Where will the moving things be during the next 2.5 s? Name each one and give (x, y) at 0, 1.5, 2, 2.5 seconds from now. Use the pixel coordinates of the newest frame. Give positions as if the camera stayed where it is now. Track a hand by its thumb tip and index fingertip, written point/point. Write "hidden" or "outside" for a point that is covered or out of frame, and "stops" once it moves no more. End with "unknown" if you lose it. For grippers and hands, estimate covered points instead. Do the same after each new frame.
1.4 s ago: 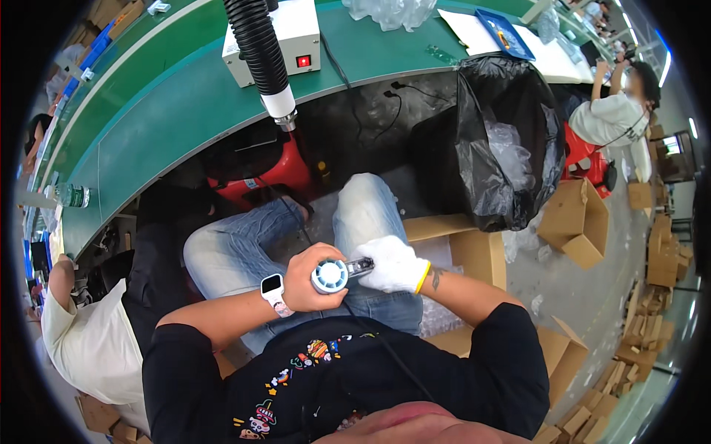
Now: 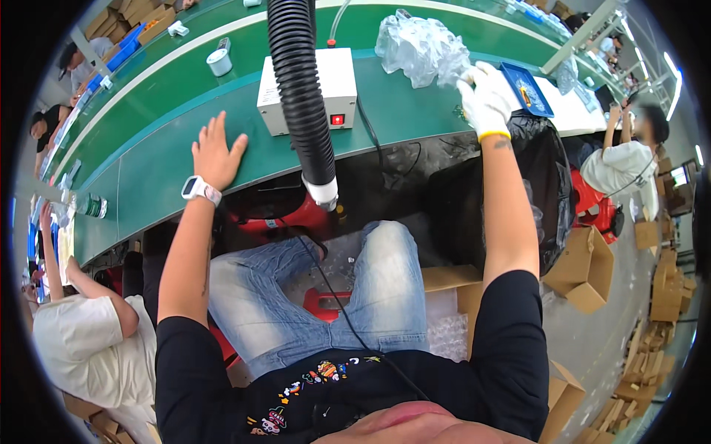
small metal hand tool: hidden hidden (395, 196) (376, 216)
left hand: (240, 136)/(218, 111) (348, 300)/(345, 277) (220, 182)/(208, 166) (205, 146)/(194, 135)
right hand: (461, 83)/(466, 72) (401, 270)/(408, 244) (392, 211)/(399, 194) (380, 228)/(384, 213)

